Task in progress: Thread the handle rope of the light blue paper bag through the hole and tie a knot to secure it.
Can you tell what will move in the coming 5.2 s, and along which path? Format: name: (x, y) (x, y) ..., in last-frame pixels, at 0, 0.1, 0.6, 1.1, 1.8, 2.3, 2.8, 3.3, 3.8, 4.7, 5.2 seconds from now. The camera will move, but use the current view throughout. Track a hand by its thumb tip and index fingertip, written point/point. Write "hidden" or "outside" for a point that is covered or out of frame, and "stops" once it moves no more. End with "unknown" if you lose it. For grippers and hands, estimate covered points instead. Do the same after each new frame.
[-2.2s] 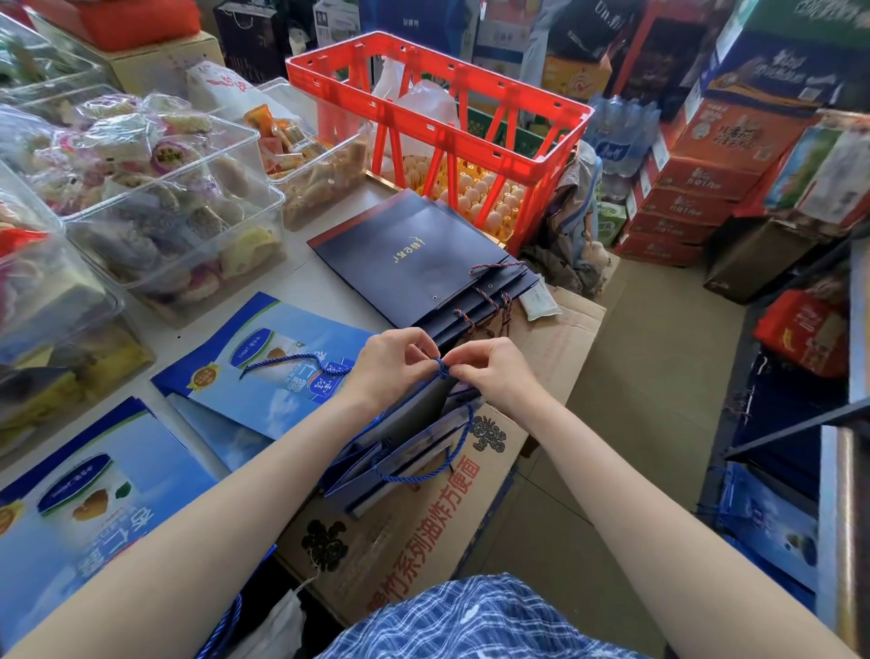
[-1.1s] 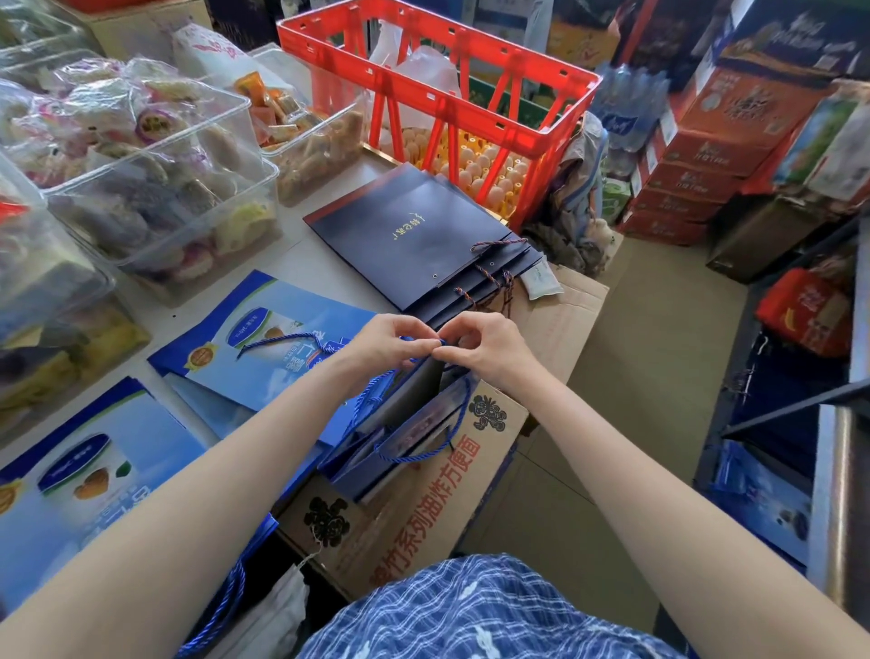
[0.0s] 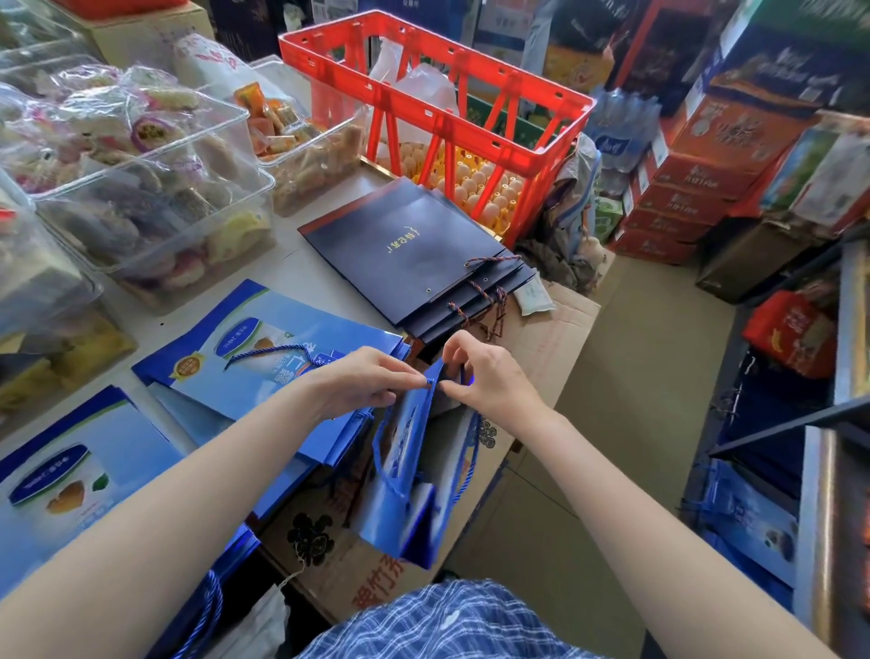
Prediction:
light blue paper bag with rope handles: (419, 469) (421, 471) (421, 450) (414, 443) (427, 449) (423, 449) (424, 419) (425, 413) (407, 412) (402, 401) (415, 421)
left hand: (429, 377)/(431, 385) (428, 386)/(430, 389) (412, 375)/(427, 375) (451, 380)/(441, 349) (434, 373)/(429, 366) (432, 376)/(428, 364) (419, 346)/(431, 337) (407, 398)/(417, 334) (393, 380)/(400, 376) (398, 329)/(414, 333) (417, 340)/(433, 330)
right hand: (437, 383)/(445, 361) (439, 388)/(444, 363) (451, 388)/(445, 357) (461, 382)/(461, 375) (468, 382)/(461, 358) (457, 387)/(452, 373) (461, 383)/(464, 332) (452, 422)/(451, 317) (429, 357)/(428, 354) (404, 386)/(419, 340) (469, 350)/(452, 343)

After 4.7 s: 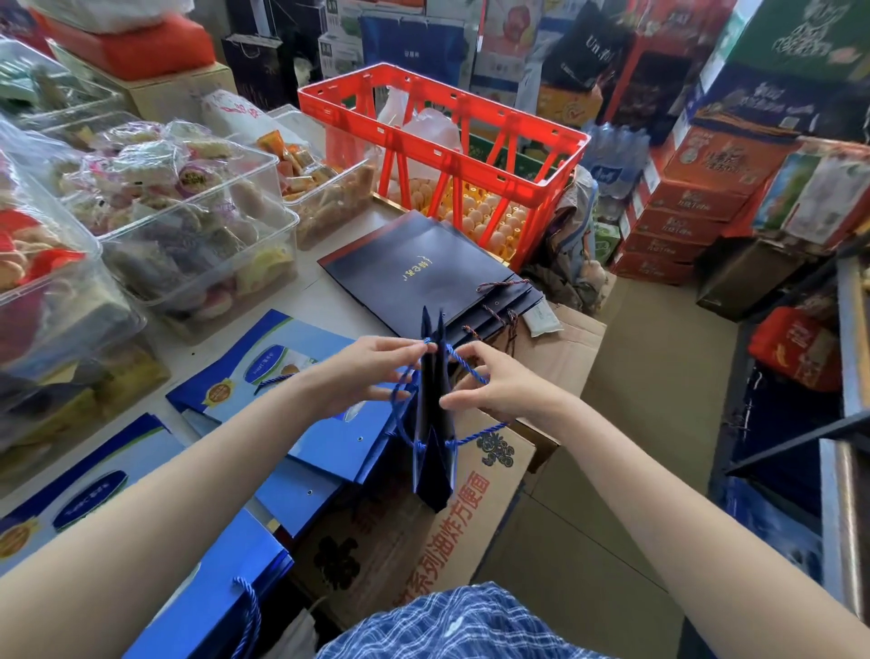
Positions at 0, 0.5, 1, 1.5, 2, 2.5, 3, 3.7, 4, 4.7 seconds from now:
light blue paper bag with rope handles: (434, 414) (446, 433) (496, 475) (578, 368) (303, 464) (142, 555) (146, 563) (113, 578) (129, 565) (121, 566)
left hand: (430, 347)/(443, 351) (447, 357)/(460, 348) (488, 462)/(514, 430) (510, 461)/(514, 440) (205, 578)/(183, 540) outside/(155, 651) outside outside outside outside
right hand: (435, 401)/(446, 358) (493, 366)/(476, 360) (490, 455)/(520, 431) (683, 358)/(677, 374) (386, 460)/(385, 453) (223, 549)/(221, 512) (256, 567)/(263, 562) (233, 584)/(230, 557) (216, 597)/(241, 564) (212, 623)/(226, 566)

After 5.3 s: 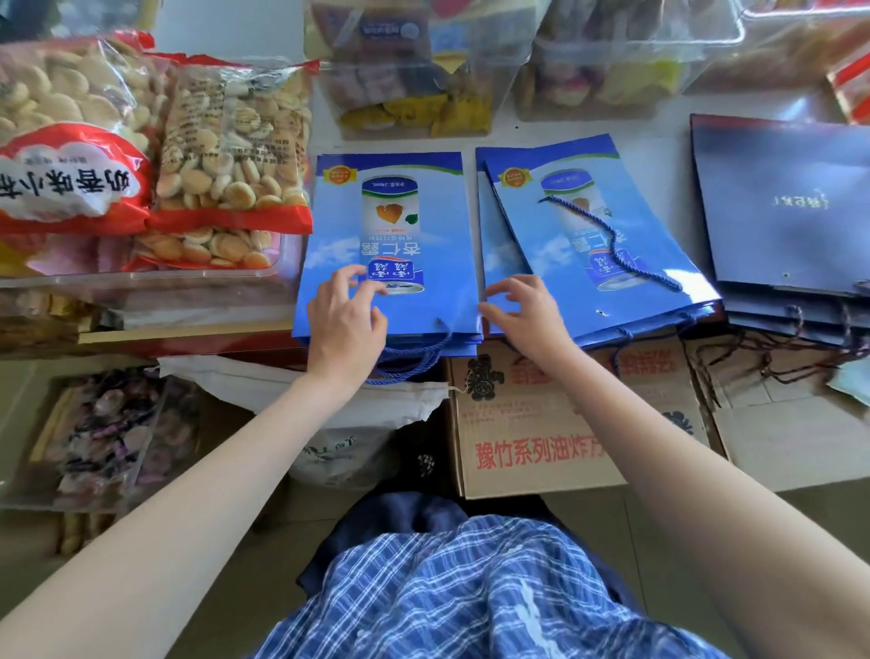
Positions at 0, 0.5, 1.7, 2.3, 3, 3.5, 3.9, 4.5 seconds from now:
light blue paper bag with rope handles: (595, 238) (595, 238) (629, 238) (638, 282) (628, 278) (629, 274) (626, 259) (647, 273)
left hand: (365, 312)/(375, 293) (550, 321)/(546, 309) (533, 349)/(567, 330) (585, 350)/(572, 352) (587, 344)/(576, 345) (596, 333)/(581, 335) (586, 303)/(581, 301) (604, 305)/(599, 296)
right hand: (478, 304)/(483, 294) (643, 343)/(639, 303) (737, 215)/(708, 243) (625, 341)/(611, 360) (608, 334)/(606, 332) (599, 321)/(598, 320) (609, 322)/(598, 301) (641, 326)/(622, 313)

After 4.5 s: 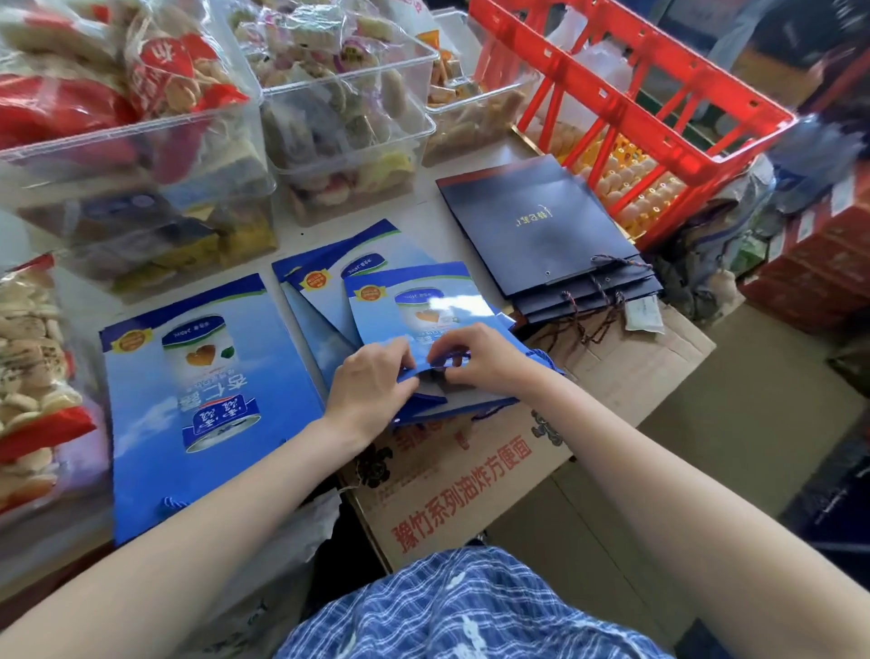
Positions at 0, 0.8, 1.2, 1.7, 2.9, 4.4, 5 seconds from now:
light blue paper bag with rope handles: (432, 326) (522, 364) (658, 371) (684, 439) (567, 386) (569, 394) (565, 434)
left hand: (412, 366)/(406, 360) (544, 375)/(535, 376) (648, 351)/(655, 360) (677, 406)/(675, 412) (535, 361)/(537, 344) (523, 345)/(527, 339) (537, 332)/(528, 353)
right hand: (449, 369)/(431, 364) (564, 374)/(546, 368) (724, 322)/(740, 315) (686, 411)/(693, 404) (631, 328)/(637, 342) (768, 201)/(747, 196) (590, 362)/(577, 359)

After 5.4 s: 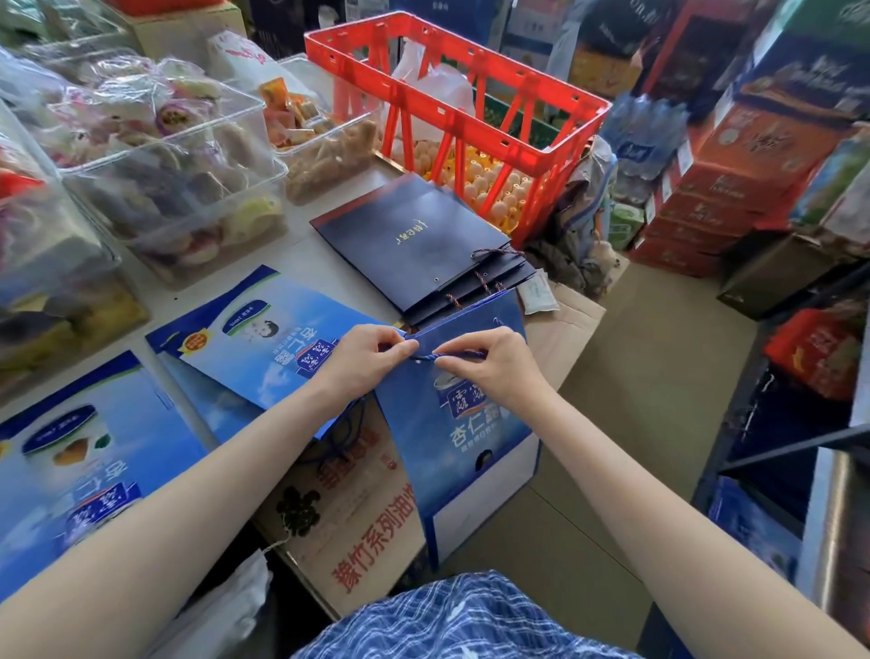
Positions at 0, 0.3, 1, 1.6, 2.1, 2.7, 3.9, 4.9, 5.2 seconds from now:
light blue paper bag with rope handles: (459, 421) (452, 409) (452, 395) (456, 391) (474, 400) (461, 394) (463, 421) (439, 404) (442, 395)
left hand: (415, 339)/(405, 362) (418, 339)/(409, 358) (418, 352)/(414, 344) (432, 330)/(425, 328) (436, 323)/(434, 332) (427, 325)/(423, 336) (434, 356)/(429, 364) (430, 386)/(416, 377) (427, 385)/(419, 375)
right hand: (435, 361)/(435, 354) (439, 360)/(440, 358) (438, 361)/(440, 363) (448, 335)/(442, 333) (453, 344)/(454, 339) (446, 337)/(444, 329) (441, 364)/(454, 359) (431, 358)/(425, 369) (418, 358)/(436, 374)

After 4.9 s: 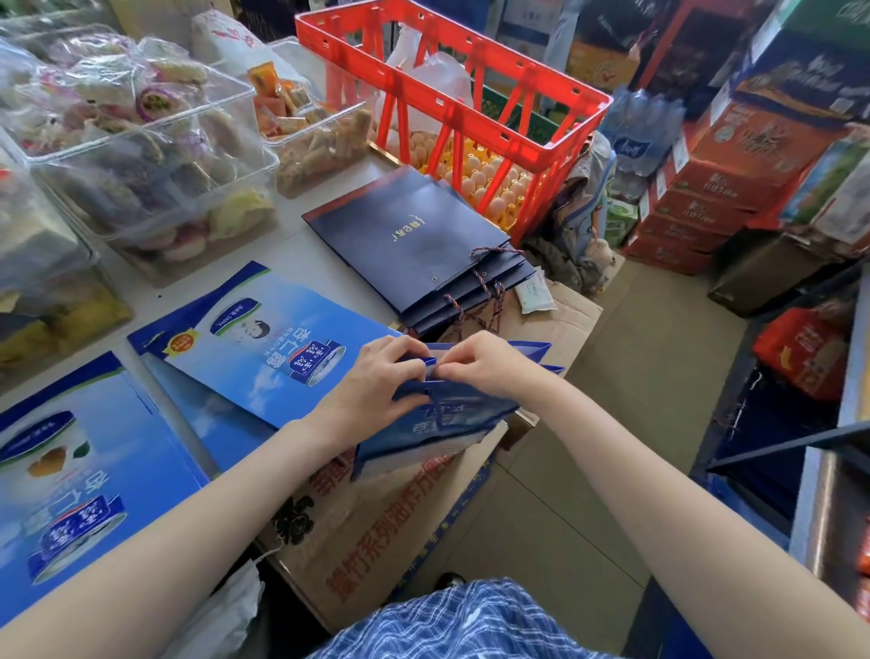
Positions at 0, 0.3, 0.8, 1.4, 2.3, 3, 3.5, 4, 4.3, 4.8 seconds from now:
light blue paper bag with rope handles: (442, 414) (445, 405) (433, 403) (434, 423) (417, 412) (406, 409) (404, 419) (410, 400) stops
left hand: (433, 396)/(419, 387) (429, 394)/(421, 384) (422, 377)/(408, 371) (425, 395)/(400, 395) (400, 404)/(388, 415) (384, 344)/(381, 369) (381, 368)/(381, 366) (376, 343)/(385, 342) (382, 337)/(384, 343) (368, 343)/(373, 339)
right hand: (433, 366)/(428, 377) (420, 366)/(438, 382) (419, 352)/(420, 355) (439, 355)/(445, 370) (398, 362)/(401, 359) (405, 332)/(397, 337) (383, 372)/(394, 362) (392, 335)/(392, 328) (387, 338)/(384, 337) (382, 337)/(381, 337)

